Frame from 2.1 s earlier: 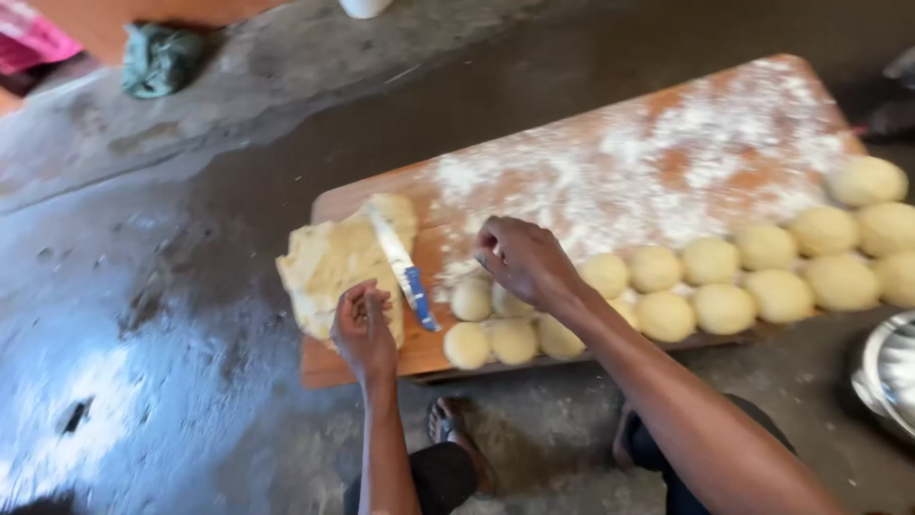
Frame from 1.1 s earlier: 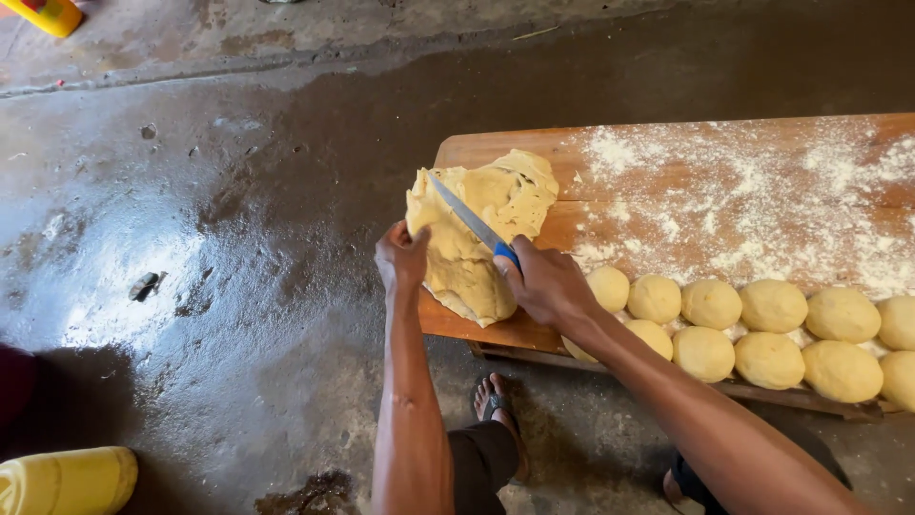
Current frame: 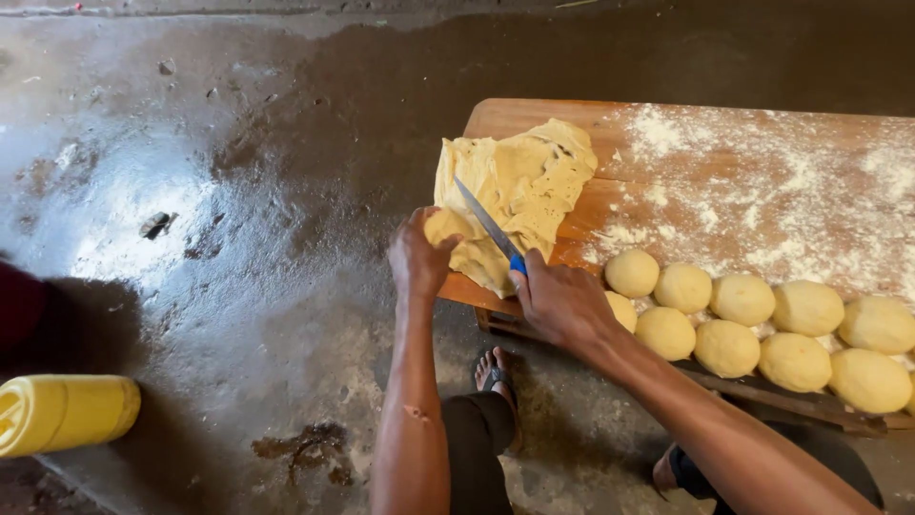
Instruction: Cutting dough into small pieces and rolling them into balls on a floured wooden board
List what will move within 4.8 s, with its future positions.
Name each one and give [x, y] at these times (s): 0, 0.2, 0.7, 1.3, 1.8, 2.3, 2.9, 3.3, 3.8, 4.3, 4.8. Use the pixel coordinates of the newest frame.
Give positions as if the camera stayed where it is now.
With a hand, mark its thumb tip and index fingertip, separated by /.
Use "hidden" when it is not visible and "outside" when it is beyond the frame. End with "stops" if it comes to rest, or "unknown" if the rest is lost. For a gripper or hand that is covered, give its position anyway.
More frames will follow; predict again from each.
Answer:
blue-handled knife: [500, 240] [472, 231] [453, 256] [568, 160] stops
large lump of dough: [515, 197] [511, 194] [492, 193] stops
dough ball: [446, 226] [430, 245] [376, 233] [533, 216] [538, 207] [529, 202] [536, 207] [549, 205] [546, 206] [551, 207] [558, 205]
left hand: [460, 245]/[434, 215] [451, 254]/[429, 233] [375, 230]/[359, 214] [539, 186]/[507, 139] [542, 199]/[546, 160] [531, 214]/[541, 175] [545, 209]/[555, 189] [554, 210]/[552, 175] [537, 217]/[534, 165] [558, 210]/[545, 187] [574, 207]/[555, 183]
right hand: [512, 284]/[529, 279] [482, 266]/[498, 268] [478, 304]/[485, 293] [552, 219]/[550, 200] [546, 227]/[570, 179] [546, 243]/[547, 195] [548, 226]/[552, 209] [551, 231]/[559, 198] [550, 223]/[562, 196] [559, 213]/[566, 189] [566, 215]/[580, 190]

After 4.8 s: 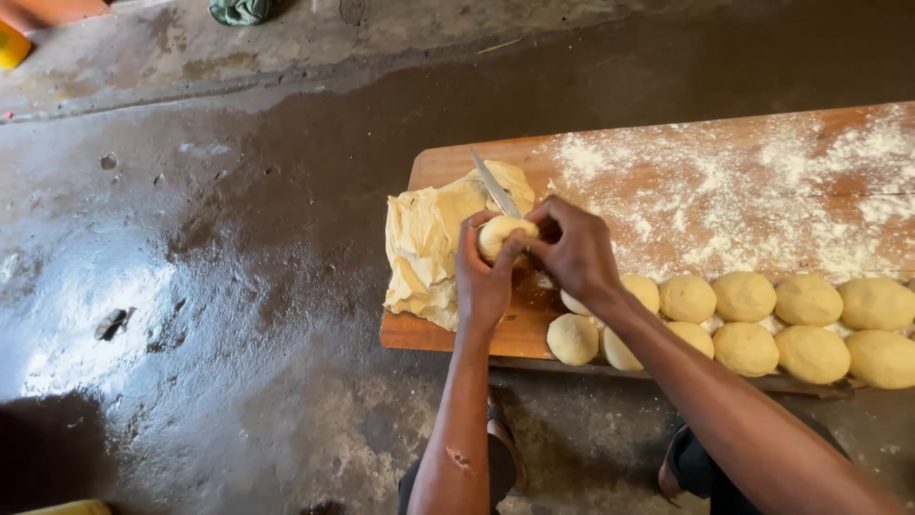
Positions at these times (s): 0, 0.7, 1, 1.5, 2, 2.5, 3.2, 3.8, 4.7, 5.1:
dough ball: [506, 237] [501, 233] [523, 235] [475, 239] [453, 234] [513, 233] [508, 236] [477, 234] [878, 193] outside
left hand: [520, 237]/[499, 217] [505, 235]/[488, 212] [538, 237]/[518, 211] [483, 233]/[473, 215] [452, 234]/[446, 210] [519, 234]/[513, 214] [504, 233]/[505, 207] [433, 215]/[464, 208] [568, 195]/[573, 190] [588, 198]/[592, 198]
right hand: [515, 245]/[524, 219] [519, 247]/[517, 229] [536, 236]/[543, 215] [499, 256]/[499, 248] [510, 251]/[505, 251] [521, 238]/[530, 218] [523, 242]/[533, 219] [504, 259]/[505, 209] [861, 207]/[912, 167] outside

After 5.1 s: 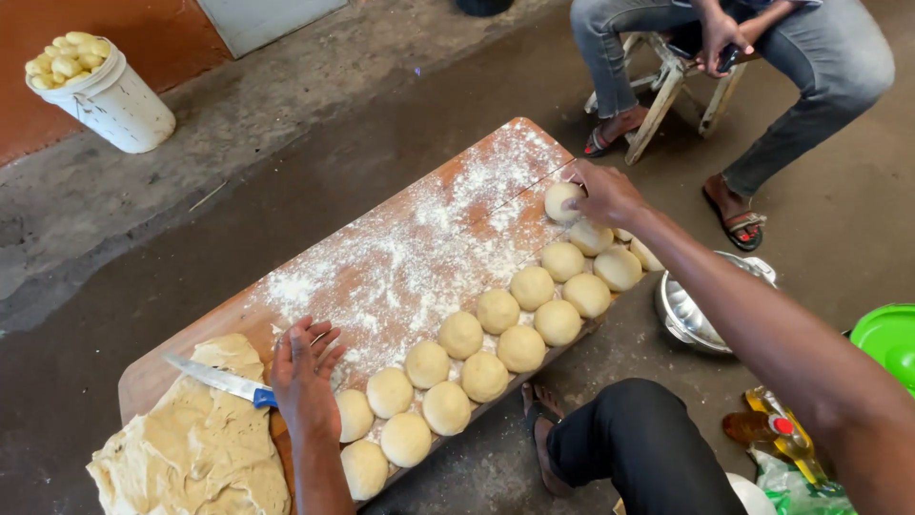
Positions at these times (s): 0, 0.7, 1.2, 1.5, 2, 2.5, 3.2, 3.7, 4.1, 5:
blue-handled knife: [236, 385] [236, 385] [236, 385] [236, 385] [228, 358] [190, 479] outside outside outside [97, 499]
large lump of dough: [197, 446] [197, 446] [197, 446] [197, 446] [192, 439] [194, 447] [192, 449] [191, 445] [179, 456] [168, 479]
dough ball: hidden hidden hidden hidden hidden hidden outside outside outside [225, 448]
left hand: [295, 330]/[310, 319] [270, 347]/[287, 335] [146, 453]/[160, 432] outside/[103, 513] [285, 468]/[230, 446] outside/[176, 504] outside outside outside [159, 471]/[167, 414]
right hand: [568, 206]/[566, 178] [589, 167]/[577, 156] [462, 262]/[460, 254] [300, 417]/[297, 380] [285, 395]/[287, 369] [233, 505]/[277, 486] outside/[308, 512] outside outside [248, 415]/[235, 416]

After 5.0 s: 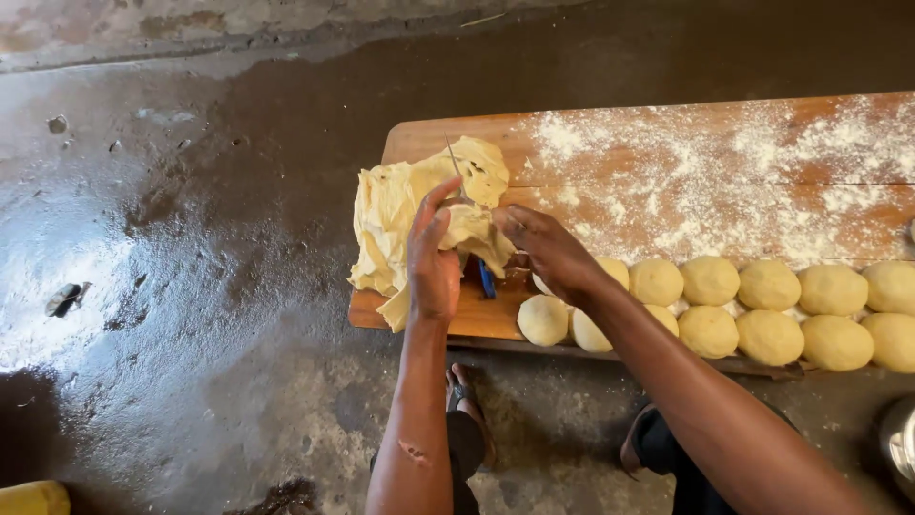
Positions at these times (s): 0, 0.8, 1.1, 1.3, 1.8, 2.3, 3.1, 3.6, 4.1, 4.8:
dough ball: [475, 232] [511, 207] [535, 209] [559, 214] [529, 216] [442, 213] [499, 210] [505, 204] [546, 212] [518, 211]
left hand: [443, 213]/[456, 177] [513, 217]/[510, 185] [539, 207]/[537, 168] [585, 226]/[556, 187] [538, 217]/[519, 195] [449, 218]/[444, 190] [514, 223]/[498, 183] [509, 206]/[498, 170] [559, 214]/[533, 195] [524, 208]/[512, 187]
right hand: [502, 220]/[482, 215] [529, 240]/[530, 207] [541, 223]/[553, 196] [562, 221]/[569, 193] [545, 219]/[555, 206] [533, 271]/[514, 265] [510, 230]/[510, 205] [542, 217]/[531, 205] [545, 219]/[558, 193] [530, 221]/[531, 198]

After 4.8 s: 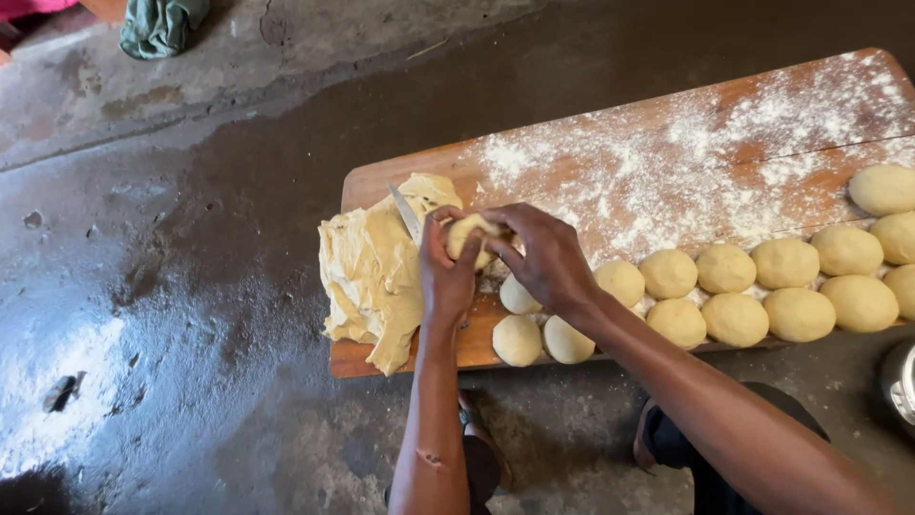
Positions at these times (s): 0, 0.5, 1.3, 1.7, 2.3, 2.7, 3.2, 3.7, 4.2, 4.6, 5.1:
dough ball: [472, 236] [486, 231] [475, 238] [474, 239] [484, 231] [488, 236] [496, 230] [464, 236] [552, 205] [581, 221] [800, 205]
left hand: [478, 231]/[462, 214] [489, 226]/[474, 210] [478, 233]/[470, 210] [478, 230]/[471, 214] [490, 226]/[487, 198] [493, 231]/[479, 208] [498, 232]/[486, 204] [410, 217]/[453, 206] [538, 224]/[520, 191] [559, 236]/[553, 214] [765, 208]/[754, 189]
right hand: [485, 244]/[482, 221] [488, 241]/[490, 214] [483, 252]/[494, 219] [501, 241]/[498, 229] [509, 242]/[512, 219] [512, 242]/[512, 216] [514, 237]/[520, 213] [483, 260]/[497, 219] [543, 227]/[563, 180] [591, 220]/[611, 166] [639, 205]/[634, 186]

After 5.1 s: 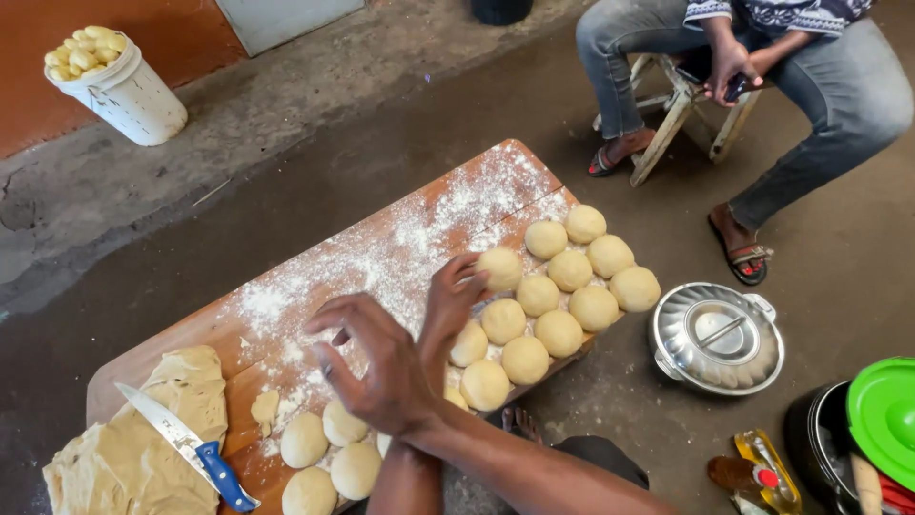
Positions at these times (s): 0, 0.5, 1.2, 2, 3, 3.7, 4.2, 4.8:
blue-handled knife: [192, 448] [192, 448] [192, 448] [195, 439] outside outside [81, 477] [81, 477]
large lump of dough: [136, 455] [136, 455] [136, 455] [166, 455] [164, 452] outside stops
dough ball: [497, 267] [513, 267] [523, 259] hidden hidden hidden hidden hidden
dough piece: hidden hidden hidden hidden outside outside [202, 455] [226, 430]
left hand: [488, 271]/[483, 255] [538, 253]/[512, 235] [441, 319]/[413, 296] [251, 512]/outside outside outside [155, 449]/[122, 408] [223, 452]/[187, 399]
right hand: [318, 346]/[311, 330] [358, 327]/[347, 320] [369, 299]/[367, 293] [227, 487]/[255, 441] outside outside [227, 451]/[232, 432] [247, 445]/[234, 403]

